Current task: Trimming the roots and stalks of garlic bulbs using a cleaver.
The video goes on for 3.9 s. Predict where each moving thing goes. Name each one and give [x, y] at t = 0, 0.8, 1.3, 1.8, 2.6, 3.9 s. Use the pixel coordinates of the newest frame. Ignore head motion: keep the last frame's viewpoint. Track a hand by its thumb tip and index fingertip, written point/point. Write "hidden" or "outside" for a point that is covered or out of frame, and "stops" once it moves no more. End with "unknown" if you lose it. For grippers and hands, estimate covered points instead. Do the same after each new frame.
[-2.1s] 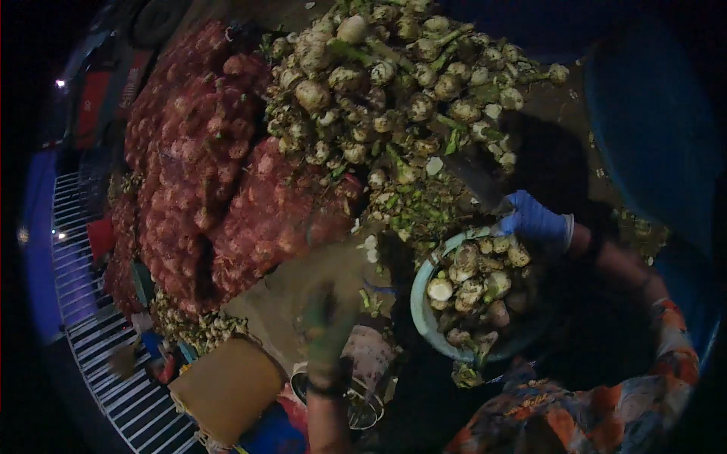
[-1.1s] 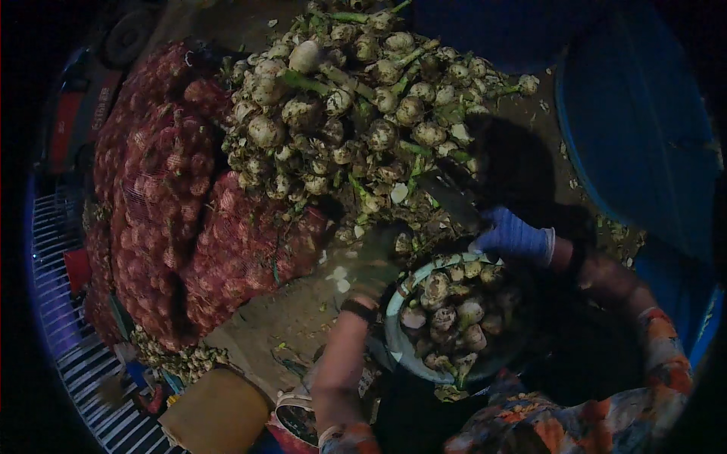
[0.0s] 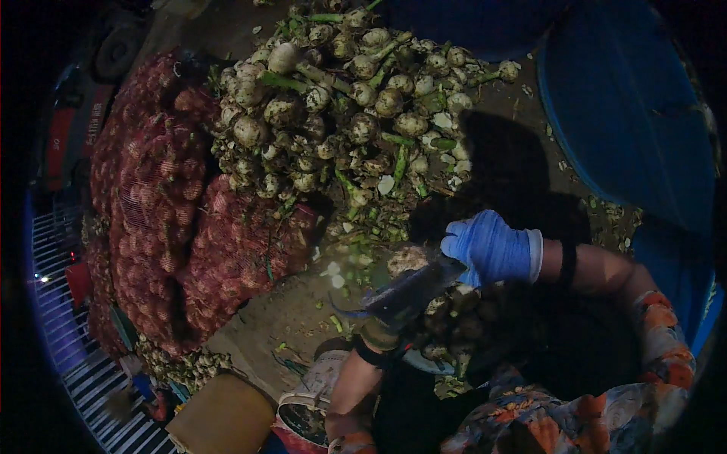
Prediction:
cleaver: [413, 291] [419, 253] [432, 243] [428, 230] [431, 216] [451, 200]
dirty white plastic bucket: [311, 400] [311, 400] [311, 400] [311, 400] [311, 400] [309, 384]
garlic bulb with stalk: [407, 262] [351, 244] [386, 300] [420, 281] stops
left hand: [420, 300]/[436, 272] [324, 256]/[357, 225] [384, 305]/[402, 284] [343, 235]/[334, 221] [324, 289]/[334, 265] [280, 366]/[283, 364]
right hand: [461, 278]/[454, 253] [448, 284]/[445, 269] [461, 276]/[464, 264] [457, 268]/[458, 261] [459, 258]/[461, 253] [476, 239]/[474, 235]

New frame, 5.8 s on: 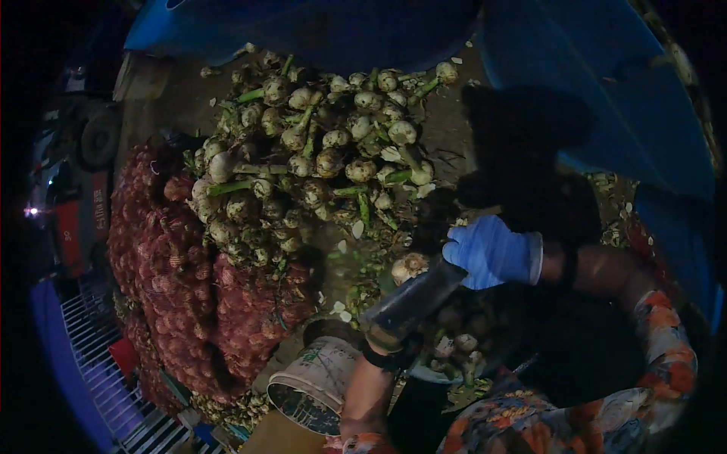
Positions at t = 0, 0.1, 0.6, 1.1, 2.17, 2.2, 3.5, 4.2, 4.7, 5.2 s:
cleaver: [416, 297] [417, 243] [422, 295] [432, 288] [435, 201] [421, 205] [392, 291] [420, 300] [405, 221] [427, 221]
garlic bulb with green stalk: [410, 270] [426, 290] [419, 265] [363, 240] [448, 318] [448, 318] hidden hidden hidden hidden
garlic bulb with curved green stalk: hidden hidden hidden hidden hidden hidden [392, 268] [355, 248] [365, 254] [471, 329]
left hand: [441, 313]/[432, 281] [450, 315]/[439, 280] [420, 294]/[429, 269] [340, 251]/[377, 229] [347, 229]/[344, 220] [338, 216]/[337, 210] [408, 289]/[413, 276] [346, 261]/[363, 250] [362, 265]/[368, 248] [381, 250]/[363, 225]
right hand: [461, 276]/[456, 255] [466, 242]/[464, 226] [465, 279]/[457, 255] [462, 283]/[461, 266] [457, 237]/[465, 232] [452, 239]/[459, 232] [435, 274]/[428, 251] [454, 301]/[448, 278] [428, 250]/[435, 239] [453, 262]/[461, 253]

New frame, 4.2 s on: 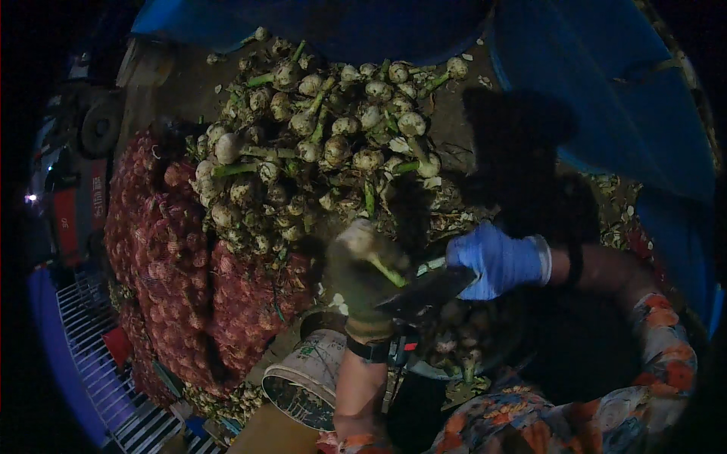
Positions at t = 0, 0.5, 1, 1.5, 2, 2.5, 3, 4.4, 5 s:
cleaver: [425, 293] [410, 212] [431, 215] [436, 188] [400, 257] [410, 277] [415, 255] [441, 213] [434, 185]
garlic bulb with curved green stalk: [359, 238] [369, 245] [473, 325] hidden hidden hidden hidden hidden hidden
garlic bulb with long green stalk: [368, 160] [368, 160] [368, 160] [358, 167] [386, 227] [403, 249] [343, 236] [384, 350] [445, 314]
garlic bulb with thick stalk: hidden hidden hidden hidden [381, 176] [381, 176] [381, 176] [381, 176] [387, 189]
left hand: [351, 250]/[369, 239] [367, 255]/[373, 238] [385, 241]/[367, 216] [389, 189]/[380, 184] [402, 263]/[410, 242] [419, 286]/[432, 259] [309, 253]/[348, 222] [395, 361]/[391, 326] [387, 203]/[384, 186]
right hand: [459, 294]/[454, 270] [433, 242]/[440, 231] [457, 256]/[464, 248] [464, 223]/[468, 217] [448, 252]/[446, 227] [455, 266]/[445, 240] [454, 272]/[450, 256] [470, 251]/[472, 243] [463, 226]/[461, 218]

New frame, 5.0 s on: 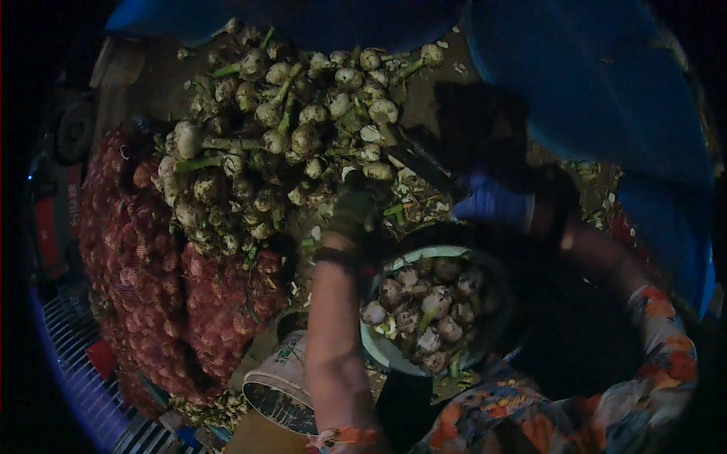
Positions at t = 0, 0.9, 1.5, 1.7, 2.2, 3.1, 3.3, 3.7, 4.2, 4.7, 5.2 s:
cleaver: [425, 170] [405, 266] [416, 202] [420, 252] [429, 197] [422, 224] [420, 231] [428, 214] [426, 189] [404, 258] [427, 181]
garlic bulb with thick stalk: [377, 173] [409, 227] [348, 221] [347, 202] [377, 220] hidden hidden hidden hidden hidden hidden
garlic bulb with pale green stalk: hidden hidden hidden hidden hidden hidden [457, 263] [444, 292] [444, 292] hidden hidden
garlic bulb with thin stalk: hidden hidden hidden hidden hidden hidden hidden [381, 195] [379, 214] [397, 229] [371, 212]
left hand: [375, 188]/[373, 172] [415, 270]/[424, 247] [303, 247]/[356, 214] [309, 219]/[344, 181] [339, 233]/[355, 202] [403, 204]/[402, 181] [385, 187]/[382, 166] [395, 209]/[384, 175] [408, 223]/[401, 207] [421, 275]/[421, 247] [358, 210]/[375, 191]
right hand: [454, 211]/[452, 204] [455, 256]/[448, 228] [463, 228]/[466, 214] [453, 262]/[460, 248] [446, 221]/[452, 210] [488, 162]/[488, 145] [469, 268]/[462, 255] [462, 252]/[454, 235] [454, 216]/[458, 206] [454, 246]/[450, 223] [442, 234]/[439, 218]

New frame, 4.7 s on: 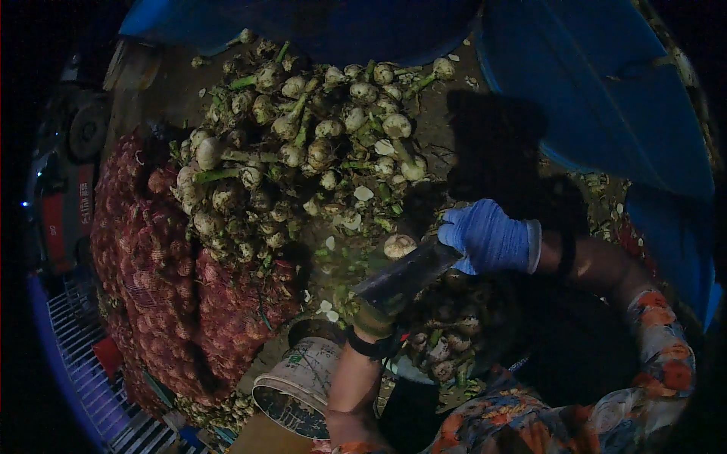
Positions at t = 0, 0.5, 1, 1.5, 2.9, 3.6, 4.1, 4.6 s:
cleaver: [407, 276] [428, 200] [431, 219] [443, 191] [441, 175] [411, 195] [405, 263] [409, 286]
garlic bulb with thin stalk: [399, 246] [372, 234] [390, 252] hidden hidden hidden hidden hidden
large garlic bulb: hidden hidden hidden hidden [345, 215] [363, 230] [386, 245] [396, 253]
left hand: [424, 292]/[423, 264] [359, 232]/[375, 212] [401, 257]/[396, 243] [413, 230]/[416, 204] [322, 217]/[350, 203] [332, 230]/[374, 219] [397, 271]/[375, 231] [401, 285]/[403, 260]
right hand: [456, 263]/[452, 241] [443, 253]/[441, 236] [449, 250]/[452, 239] [465, 230]/[467, 229] [470, 215]/[470, 207] [434, 241]/[440, 227] [450, 263]/[450, 241] [457, 274]/[453, 251]

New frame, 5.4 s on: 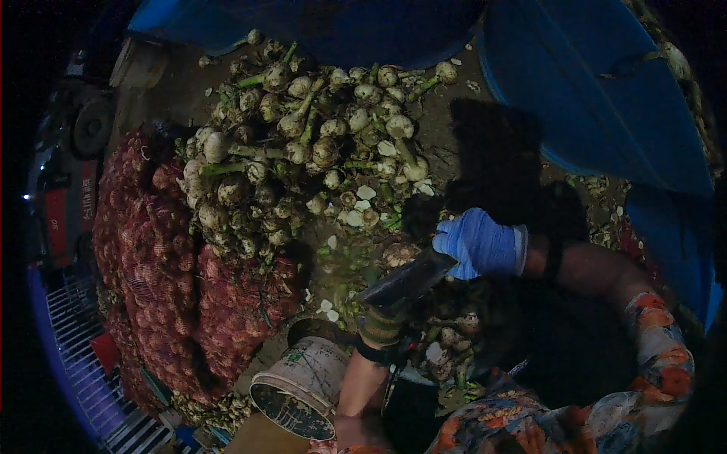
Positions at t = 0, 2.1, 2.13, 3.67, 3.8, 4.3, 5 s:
cleaver: [407, 283] [423, 171] [422, 171] [454, 188] [445, 193] [402, 278] [433, 222]
large garlic bulb: [401, 255] [430, 254] [427, 255] hidden hidden hidden hidden
garlic bulb with stalk: hidden hidden hidden hidden [383, 194] [390, 251] [389, 266]
left hand: [414, 288]/[417, 268] [452, 290]/[424, 243] [450, 285]/[422, 241] [400, 179]/[389, 161] [400, 192]/[381, 172] [396, 263]/[427, 250] [369, 274]/[400, 252]
right hand: [448, 274]/[443, 249] [434, 240]/[438, 233] [433, 239]/[436, 233] [481, 227]/[482, 207] [473, 227]/[475, 207] [449, 269]/[443, 242] [470, 240]/[476, 226]

